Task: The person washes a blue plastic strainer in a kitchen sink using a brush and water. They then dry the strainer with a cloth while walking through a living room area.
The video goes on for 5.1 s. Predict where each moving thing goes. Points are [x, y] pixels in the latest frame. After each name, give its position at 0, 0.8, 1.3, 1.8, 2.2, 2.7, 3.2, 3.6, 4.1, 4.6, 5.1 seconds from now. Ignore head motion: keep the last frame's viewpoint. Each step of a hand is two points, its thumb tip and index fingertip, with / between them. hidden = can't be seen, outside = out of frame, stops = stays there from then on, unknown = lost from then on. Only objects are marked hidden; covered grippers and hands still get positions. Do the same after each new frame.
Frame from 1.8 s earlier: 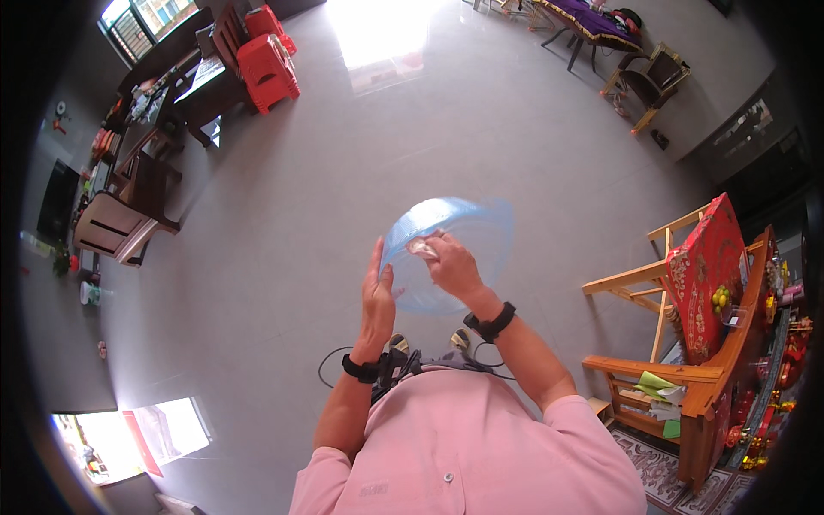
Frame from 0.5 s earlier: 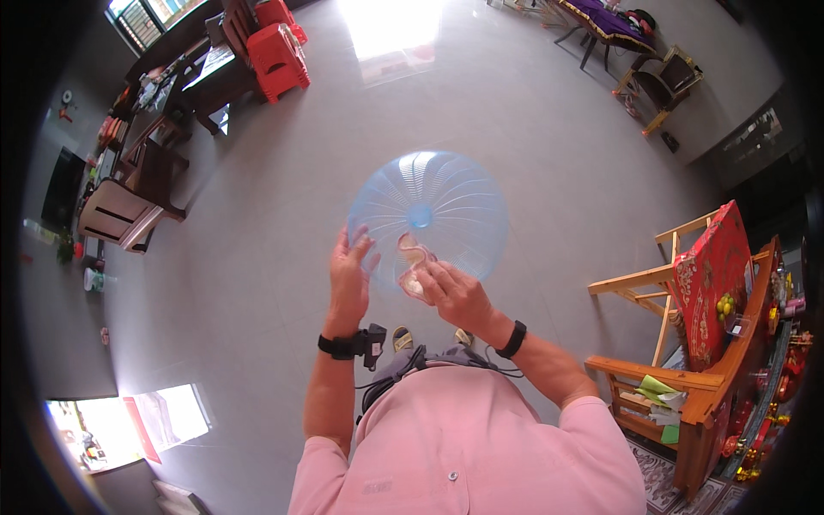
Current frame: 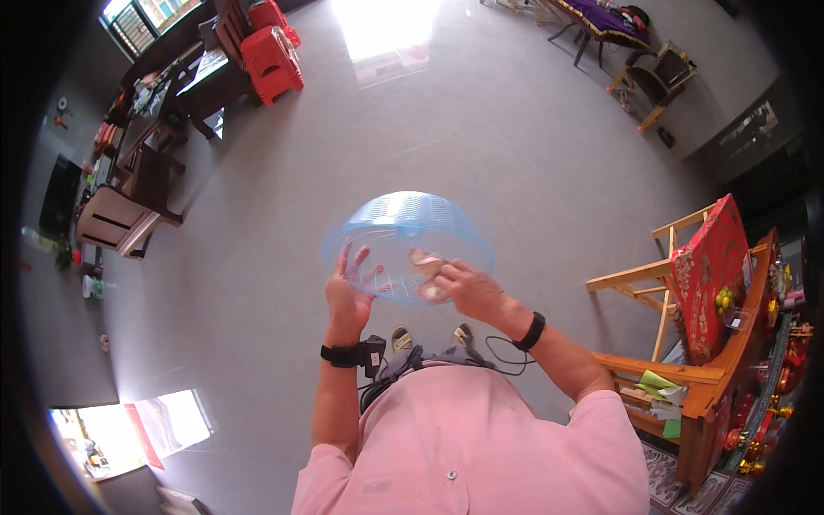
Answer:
blue plastic strainer: [408, 246] [400, 209] [412, 242] [455, 254] [433, 266] [425, 266] [410, 236] [419, 239] [444, 263] [464, 252] [486, 224]
white cloth with pink trim: [430, 274] [475, 236] [484, 217] [533, 224] [462, 227] [442, 231] [449, 240] [459, 215] [451, 227] [471, 215] [518, 213]
left hand: [345, 254]/[353, 241] [396, 265]/[389, 248] [459, 292]/[451, 246] [446, 278]/[444, 228] [457, 298]/[464, 270] [413, 253]/[429, 232] [384, 230]/[402, 202] [411, 251]/[444, 235] [475, 262]/[467, 225] [441, 230]/[474, 219] [475, 235]/[495, 222]
right hand: [446, 291]/[434, 281] [453, 258]/[475, 228] [478, 242]/[489, 220] [509, 250]/[511, 236] [453, 255]/[447, 236] [438, 259]/[438, 230] [436, 281]/[442, 247] [448, 253]/[446, 222] [442, 254]/[443, 231] [453, 251]/[455, 229] [504, 243]/[509, 213]

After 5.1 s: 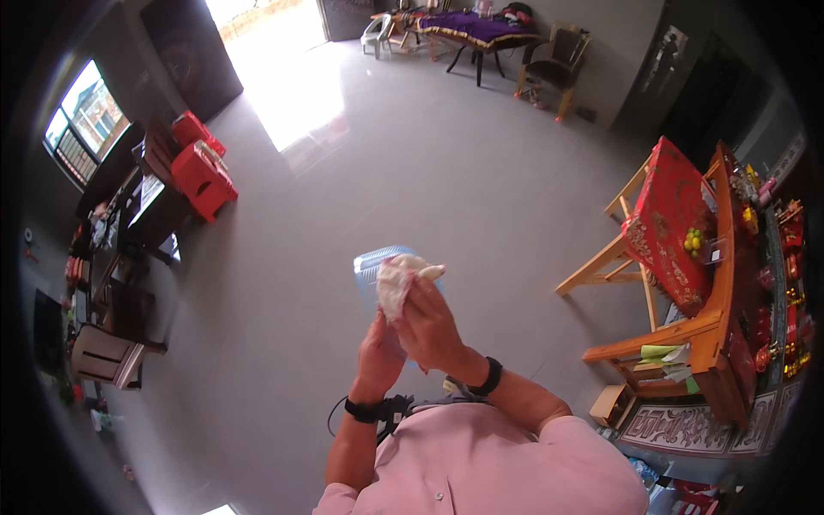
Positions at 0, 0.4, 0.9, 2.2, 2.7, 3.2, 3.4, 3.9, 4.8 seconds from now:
blue plastic strainer: [388, 299] [380, 296] [368, 312] [187, 273] [195, 212] [193, 161] [192, 141] [203, 117] [251, 69]
white cloth with pink trim: [402, 283] [422, 279] [369, 287] [223, 233] [184, 186] [216, 137] [211, 124] [222, 118] [252, 66]
left hand: [379, 313]/[398, 292] [365, 315]/[369, 286] [355, 317]/[381, 298] [167, 290]/[170, 277] [209, 221]/[207, 206] [185, 174]/[184, 165] [180, 154]/[183, 146] [199, 124]/[202, 117] [242, 70]/[249, 68]
right hand: [399, 314]/[393, 287] [426, 300]/[421, 279] [375, 323]/[366, 300] [221, 243]/[219, 240] [187, 198]/[181, 190] [218, 128]/[215, 133] [212, 123]/[210, 124] [220, 120]/[221, 118] [248, 73]/[246, 68]

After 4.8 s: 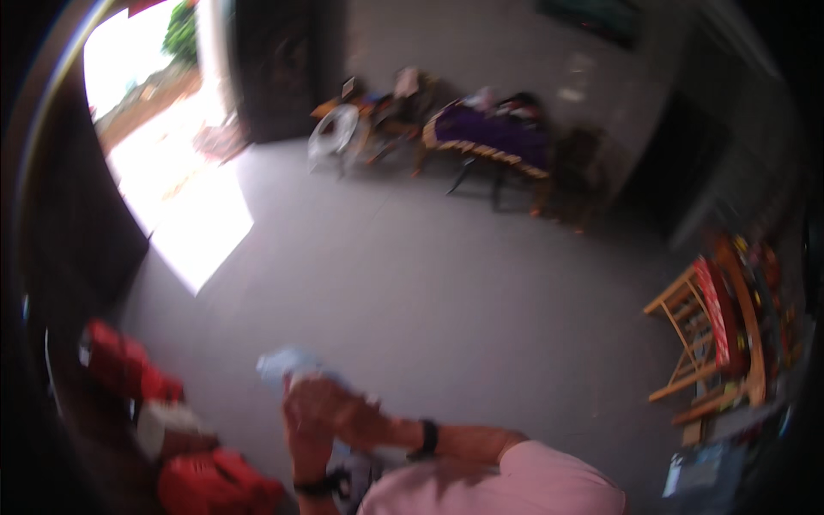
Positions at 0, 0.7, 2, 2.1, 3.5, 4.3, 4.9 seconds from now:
blue plastic strainer: [309, 390] [193, 318] [175, 299] [180, 306] [159, 297] [181, 350] [158, 415]
white cloth with pink trim: [309, 385] [198, 334] [173, 287] [166, 286] [156, 263] [170, 343] [150, 420]
left hand: [285, 408]/[287, 378] [166, 325]/[186, 302] [192, 311]/[176, 299] [199, 314]/[182, 300] [160, 318]/[148, 305] [198, 348]/[187, 343] [161, 438]/[156, 414]
right hand: [320, 417]/[297, 398] [206, 352]/[189, 342] [184, 299]/[167, 293] [173, 294]/[161, 291] [166, 262]/[157, 260] [197, 340]/[175, 339] [179, 416]/[156, 419]

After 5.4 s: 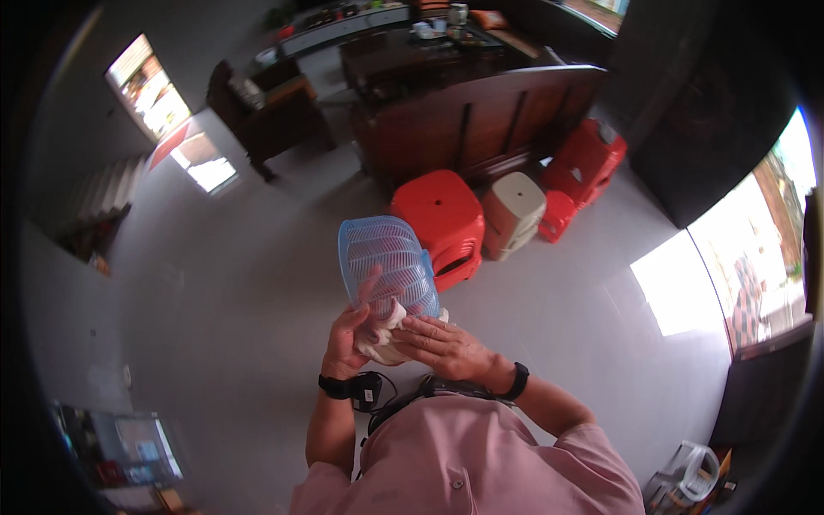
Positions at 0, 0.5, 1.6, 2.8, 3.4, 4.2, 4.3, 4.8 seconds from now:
blue plastic strainer: [389, 274] [304, 258] [176, 247] [122, 271] [94, 281] [88, 287] [86, 277] [77, 286]
white cloth with pink trim: [386, 332] [413, 240] [191, 212] [111, 255] [92, 282] [83, 277] stops
left hand: [362, 306]/[375, 272] [308, 301]/[284, 269] [162, 272]/[160, 257] [109, 280]/[119, 270] [86, 293]/[89, 279] [80, 293]/[84, 282] [80, 287]/[84, 277] [72, 295]/[75, 287]
right hand: [425, 355]/[402, 341] [421, 237]/[412, 219] [190, 222]/[185, 204] [112, 265]/[106, 258] [94, 289]/[90, 282] [80, 286]/[80, 282] [81, 284]/[79, 279] [81, 278]/[78, 273]

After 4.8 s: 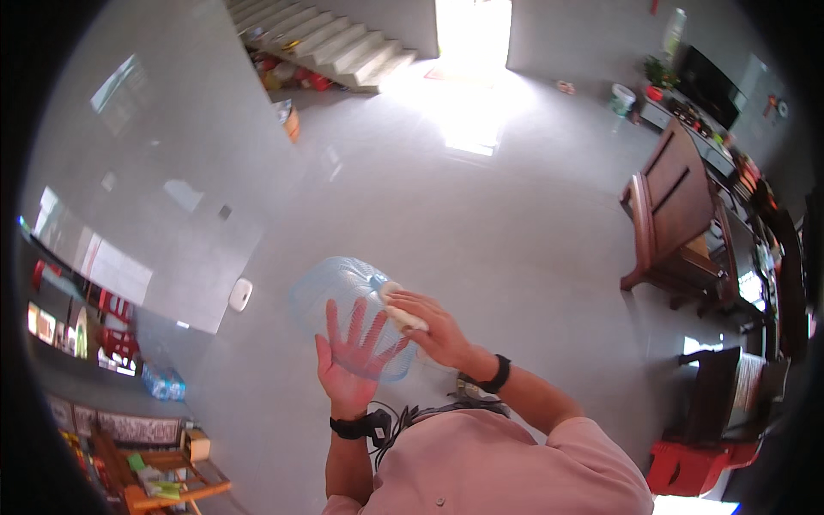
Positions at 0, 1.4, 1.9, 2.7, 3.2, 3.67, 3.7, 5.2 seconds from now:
blue plastic strainer: [352, 315] [386, 321] [374, 330] [324, 387] [216, 420] [199, 478] [198, 477] [160, 460]
white cloth with pink trim: [403, 312] [402, 328] [391, 332] [300, 364] [232, 394] [211, 437] [211, 434] [144, 451]
left hand: [319, 338]/[334, 303] [348, 314]/[382, 287] [343, 353]/[390, 322] [289, 408]/[320, 368] [210, 441]/[207, 411] [201, 495]/[195, 470] [199, 494]/[194, 469] [155, 472]/[152, 455]
right hand: [406, 328]/[397, 298] [397, 361]/[381, 338] [393, 361]/[368, 329] [313, 395]/[285, 380] [227, 401]/[222, 392] [206, 441]/[211, 444] [206, 441]/[212, 444] [151, 453]/[148, 458]

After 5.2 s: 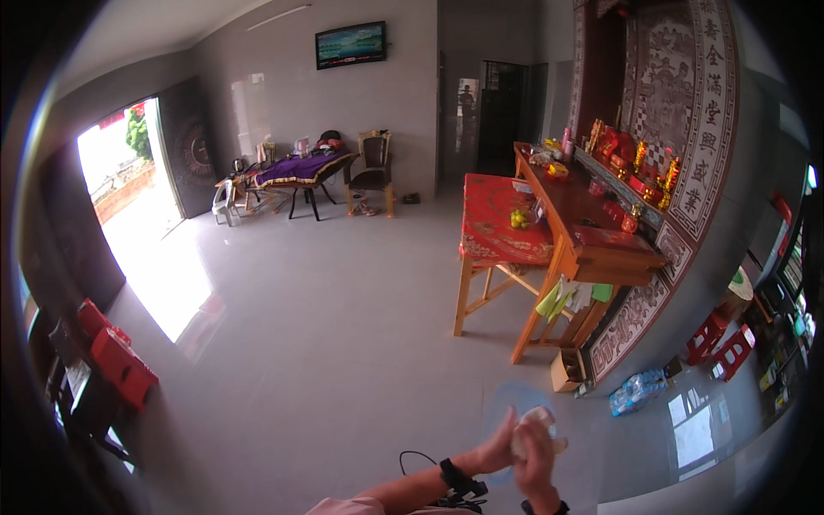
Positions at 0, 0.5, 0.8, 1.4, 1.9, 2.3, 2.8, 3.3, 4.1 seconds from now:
blue plastic strainer: [515, 431] [544, 418] [562, 432] [574, 429] [573, 429] [570, 420] [571, 428] [579, 426] [577, 409]
white cloth with pink trim: [536, 435] [589, 443] [583, 425] [597, 414] [594, 432] [589, 455] [590, 436] [606, 411] [563, 445]
left hand: [512, 407]/[540, 414] [539, 431]/[535, 399] [564, 467]/[574, 438] [568, 460]/[577, 411] [566, 420]/[579, 411] [565, 417]/[574, 403] [569, 414]/[579, 403] [586, 441]/[588, 414] [543, 408]/[574, 416]
right hand: [518, 448]/[524, 431] [595, 441]/[597, 425] [564, 452]/[567, 426] [589, 426]/[594, 404] [592, 434]/[595, 414] [592, 448]/[592, 431] [580, 453]/[589, 430] [601, 415]/[604, 396] [556, 460]/[552, 441]

